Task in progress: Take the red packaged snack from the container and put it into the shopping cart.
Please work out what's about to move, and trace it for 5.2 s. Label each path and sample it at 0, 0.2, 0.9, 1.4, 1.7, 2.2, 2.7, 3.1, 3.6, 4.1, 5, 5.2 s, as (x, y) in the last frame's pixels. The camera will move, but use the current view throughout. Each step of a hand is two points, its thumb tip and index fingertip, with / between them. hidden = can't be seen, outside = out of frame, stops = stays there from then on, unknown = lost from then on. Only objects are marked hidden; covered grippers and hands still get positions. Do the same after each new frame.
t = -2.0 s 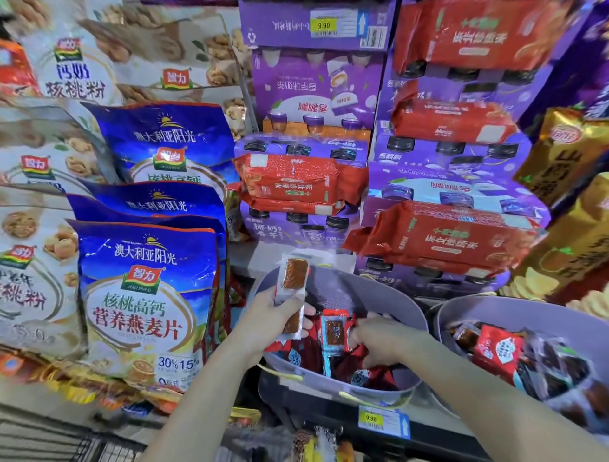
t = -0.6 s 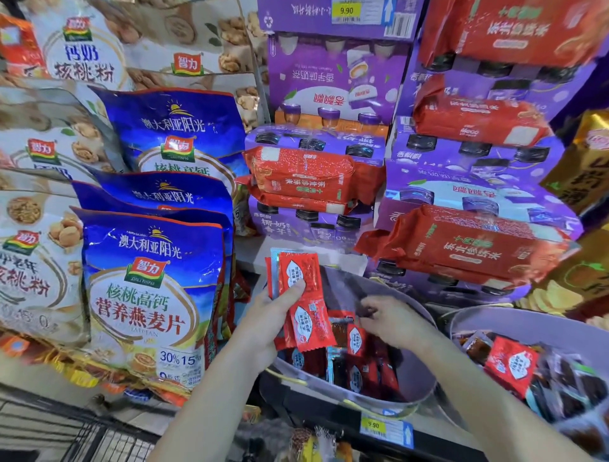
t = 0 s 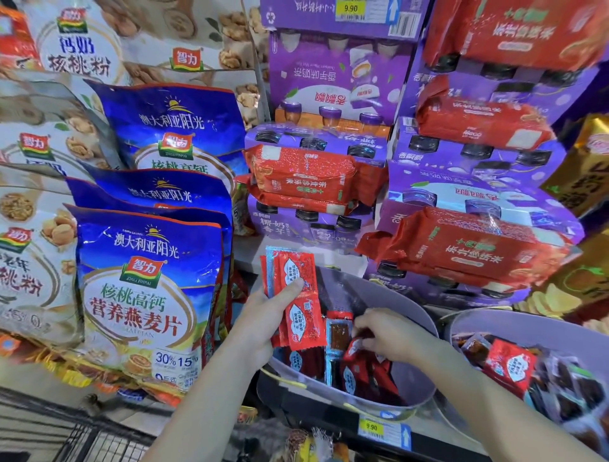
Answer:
stack of red snack packets: (293, 300) (295, 299) (311, 313) (289, 306) (290, 306) (295, 308) (295, 308) (288, 300) (287, 301) (253, 330) outside outside
red snack packet: (358, 349) (345, 342) (321, 323) (298, 311) (298, 311) hidden hidden hidden hidden hidden hidden hidden
red snack packet: hidden hidden hidden hidden (353, 352) (339, 327) (305, 313) (297, 303) (295, 304) hidden hidden hidden
red snack packets with clear backs: hidden hidden hidden hidden hidden hidden (343, 354) (341, 354) (341, 336) (350, 333) outside outside
left hand: (304, 281)/(302, 277) (307, 279)/(301, 271) (336, 313)/(330, 297) (306, 298)/(303, 286) (307, 296)/(300, 281) (321, 297)/(312, 284) (315, 306)/(304, 286) (301, 295)/(296, 280) (300, 294)/(292, 279) (275, 326)/(260, 302) outside outside
right hand: (357, 342)/(356, 337) (357, 329)/(356, 325) (335, 283)/(344, 281) (361, 348)/(351, 331) (353, 355)/(356, 346) (334, 288)/(328, 286) (329, 264)/(330, 278) (342, 341)/(341, 321) (346, 332)/(350, 322) (343, 308)/(333, 293) outside outside

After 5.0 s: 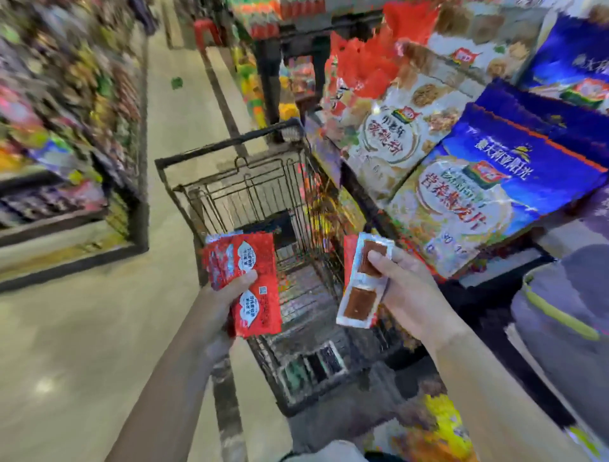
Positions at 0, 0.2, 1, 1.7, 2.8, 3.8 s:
stack of red snack packets: (245, 283) (240, 293) (281, 318) (275, 327) (265, 325) hidden
red snack packets with clear backs: (364, 281) (319, 282) (304, 303) (296, 317) (288, 317) hidden
left hand: (256, 279)/(257, 266) (250, 286)/(248, 280) (286, 313)/(277, 317) (285, 322)/(258, 330) (271, 356)/(257, 337) outside/(590, 262)
right hand: (371, 254)/(361, 248) (324, 259)/(318, 258) (304, 299)/(301, 300) (293, 314)/(298, 308) (337, 364)/(347, 337) outside

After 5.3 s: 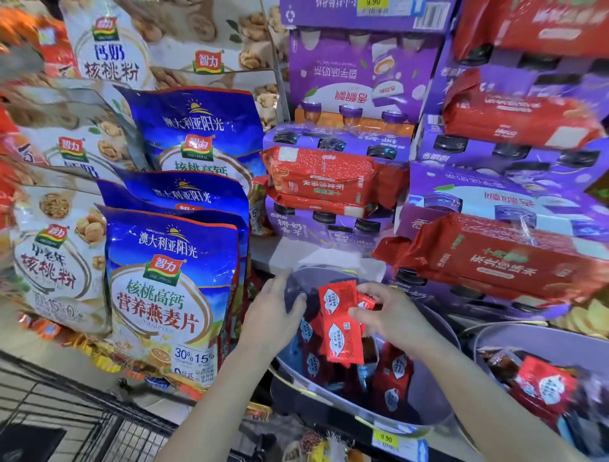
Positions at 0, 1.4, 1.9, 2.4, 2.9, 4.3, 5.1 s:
second stack of red snack packets: (342, 321) (257, 312) (271, 309) (278, 314) (282, 314) (308, 308) (281, 310)
red snack packet: hidden (312, 328) (324, 329) (282, 315) (285, 314) hidden hidden
red snack packet with clear back: hidden hidden hidden (361, 357) (359, 356) (322, 337) (289, 315)
left hand: (301, 291)/(288, 263) (260, 302)/(266, 292) (268, 282)/(273, 286) (286, 300)/(286, 289) (290, 297)/(289, 286) (336, 319)/(331, 298) (296, 295)/(290, 285)
right hand: (349, 312)/(347, 296) (317, 333)/(315, 333) (320, 299)/(313, 297) (323, 302)/(325, 305) (366, 347)/(356, 335) (324, 279)/(318, 272) (352, 350)/(364, 343)

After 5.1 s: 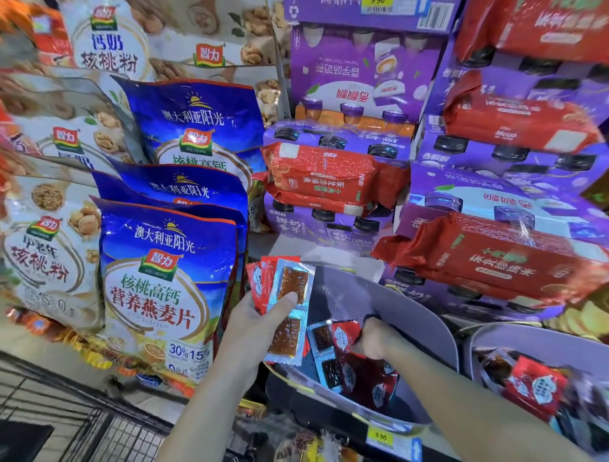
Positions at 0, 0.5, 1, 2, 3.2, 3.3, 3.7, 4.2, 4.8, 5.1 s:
second stack of red snack packets: (279, 307) (275, 306) (290, 315) (265, 305) (291, 307) (288, 310) (271, 303) (268, 308) (280, 300) (290, 299)
red snack packet: (348, 349) (343, 342) (323, 315) (273, 297) hidden hidden hidden hidden hidden hidden
red snack packet with clear back: (326, 355) hidden hidden (323, 354) (302, 302) (299, 306) (277, 297) (277, 301) (287, 296) hidden
red snack packet: hidden hidden hidden hidden (347, 369) (347, 369) (350, 356) (339, 352) (328, 296) (307, 295)
left hand: (294, 293)/(288, 282) (290, 290)/(285, 285) (304, 293)/(310, 289) (273, 292)/(273, 284) (306, 301)/(303, 293) (311, 295)/(306, 287) (278, 290)/(276, 279) (278, 292)/(277, 281) (289, 290)/(292, 279) (285, 286)/(299, 278)
right hand: (348, 349)/(360, 342) (347, 330)/(356, 326) (329, 301)/(333, 301) (337, 352)/(341, 341) (296, 309)/(295, 284) (295, 316)/(291, 284) (340, 339)/(359, 346) (332, 342)/(341, 337) (326, 277)/(320, 277) (306, 275)/(307, 277)

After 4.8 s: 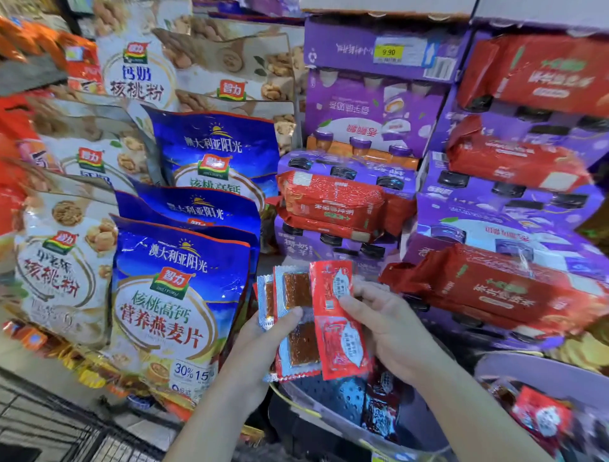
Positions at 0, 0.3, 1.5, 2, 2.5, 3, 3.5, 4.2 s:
second stack of red snack packets: (292, 322) (301, 321) (293, 316) (254, 320) (135, 451) outside outside outside
red snack packet: (339, 319) (318, 318) (301, 311) (263, 315) (142, 452) outside outside outside
red snack packet: (382, 400) (382, 400) hidden (347, 343) (259, 364) outside outside outside
left hand: (302, 312)/(303, 301) (298, 308)/(309, 301) (298, 307)/(299, 299) (258, 313)/(261, 304) (133, 459)/(144, 428) outside outside outside
right hand: (338, 301)/(331, 300) (317, 298)/(318, 300) unknown

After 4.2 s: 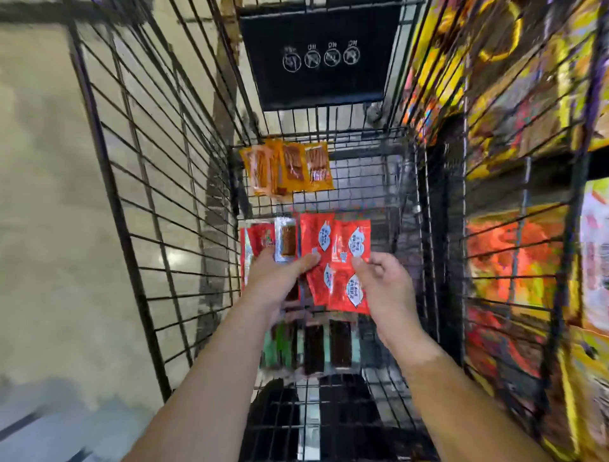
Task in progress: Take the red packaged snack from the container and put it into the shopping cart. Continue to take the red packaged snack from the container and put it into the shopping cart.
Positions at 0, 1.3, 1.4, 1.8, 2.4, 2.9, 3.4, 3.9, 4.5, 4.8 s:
second stack of red snack packets: (306, 257) (326, 250) (326, 250) (326, 250) (326, 250) hidden hidden hidden hidden hidden
red snack packet: (318, 257) (339, 260) (339, 260) (339, 260) hidden hidden hidden hidden hidden hidden
left hand: (322, 257)/(300, 248) (266, 384)/(243, 328) (222, 453)/(200, 371) unknown
right hand: (355, 256)/(357, 259) (378, 388)/(411, 337) outside/(426, 409) unknown

